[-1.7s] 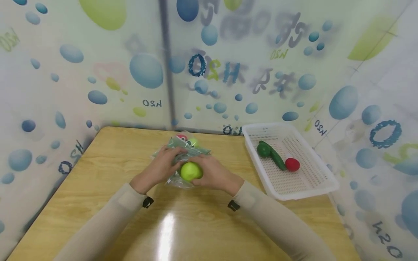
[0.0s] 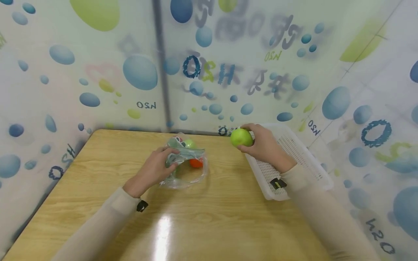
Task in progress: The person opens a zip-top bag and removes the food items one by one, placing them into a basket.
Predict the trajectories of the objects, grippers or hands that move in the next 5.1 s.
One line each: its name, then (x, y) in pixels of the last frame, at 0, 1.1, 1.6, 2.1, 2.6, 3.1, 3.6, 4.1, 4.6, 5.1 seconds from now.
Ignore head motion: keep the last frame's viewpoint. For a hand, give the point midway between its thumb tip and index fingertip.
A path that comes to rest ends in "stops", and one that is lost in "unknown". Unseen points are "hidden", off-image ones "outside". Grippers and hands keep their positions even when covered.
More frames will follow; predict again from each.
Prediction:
green apple: (241, 138) (269, 138) (271, 141) (271, 143) (285, 151) stops
left hand: (175, 159) (174, 161) (174, 161) (173, 161) (173, 160) (175, 165) (171, 165) (171, 167) (169, 167) (167, 167)
right hand: (236, 138) (266, 138) (269, 141) (267, 137) (242, 141) (197, 164) (179, 177) (174, 177) (174, 175) (170, 175)

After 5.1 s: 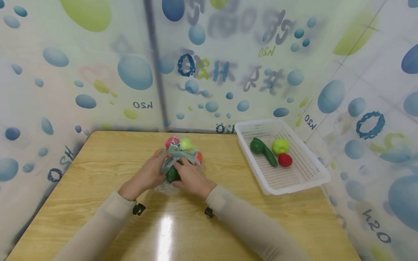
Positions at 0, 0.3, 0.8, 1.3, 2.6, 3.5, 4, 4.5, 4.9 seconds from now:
clear zip-top bag: (178, 159) (178, 159) (180, 158) (180, 158) (181, 167) stops
dark green avocado: (173, 175) (174, 176) (176, 175) (180, 173) (210, 154) (257, 142) (259, 147) (264, 175) (264, 175)
right hand: (168, 173) (168, 175) (172, 175) (174, 173) (203, 154) (252, 141) (256, 149) (255, 152) (253, 149)

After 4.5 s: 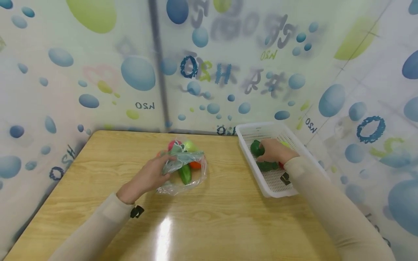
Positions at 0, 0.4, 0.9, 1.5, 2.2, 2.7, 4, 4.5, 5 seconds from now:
clear zip-top bag: (183, 167) (183, 167) (184, 166) (185, 166) (183, 161) (186, 161) stops
long green pepper: (185, 173) (185, 173) (185, 173) (185, 173) (185, 173) (186, 169) (190, 170) (190, 169) (194, 167)
left hand: (170, 168) (170, 167) (171, 166) (173, 166) (175, 162) (177, 160) (182, 161) stops
right hand: (256, 154) (254, 151) (247, 146) (217, 152) (179, 172) (184, 171) (192, 170) (193, 168) (201, 167)

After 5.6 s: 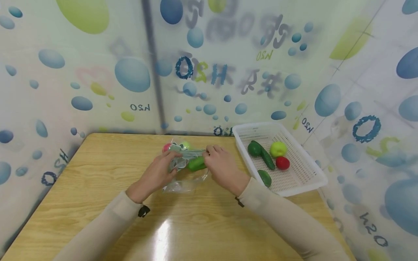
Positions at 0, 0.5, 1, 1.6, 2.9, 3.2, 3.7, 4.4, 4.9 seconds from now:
long green pepper: (197, 164) (203, 160) (210, 152) (230, 143) (248, 145) (249, 149) (254, 159) stops
right hand: (205, 163) (211, 161) (216, 155) (233, 147) (249, 152) (248, 153) (240, 140) (188, 168) (187, 164)

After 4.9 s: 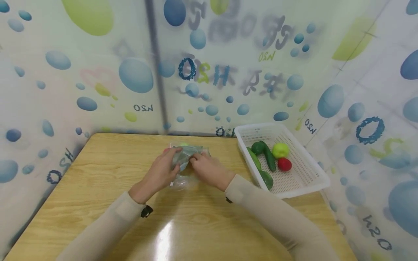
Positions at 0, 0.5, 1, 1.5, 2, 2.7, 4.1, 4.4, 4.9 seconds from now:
orange-red tomato: (195, 162) (193, 161) (195, 166) (194, 170) (194, 170) (195, 166) (231, 144) (247, 144) (272, 154)
right hand: (189, 164) (193, 160) (191, 166) (190, 172) (190, 172) (191, 168) (227, 147) (243, 146) (269, 158)

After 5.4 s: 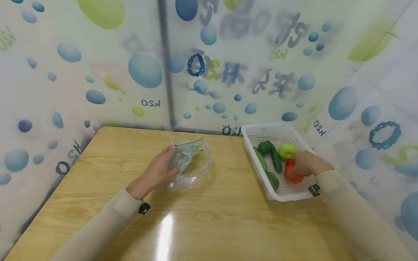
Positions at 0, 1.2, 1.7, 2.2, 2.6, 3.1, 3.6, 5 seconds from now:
orange persimmon with leafy top: hidden hidden hidden (186, 167) (190, 167) (192, 170) (191, 170) (210, 156)
left hand: (176, 158) (172, 155) (170, 161) (167, 159) (169, 159) (178, 162) (172, 161) (174, 158)
right hand: (290, 173) (250, 150) (192, 158) (190, 165) (185, 168) (185, 170) (186, 170) (204, 158)

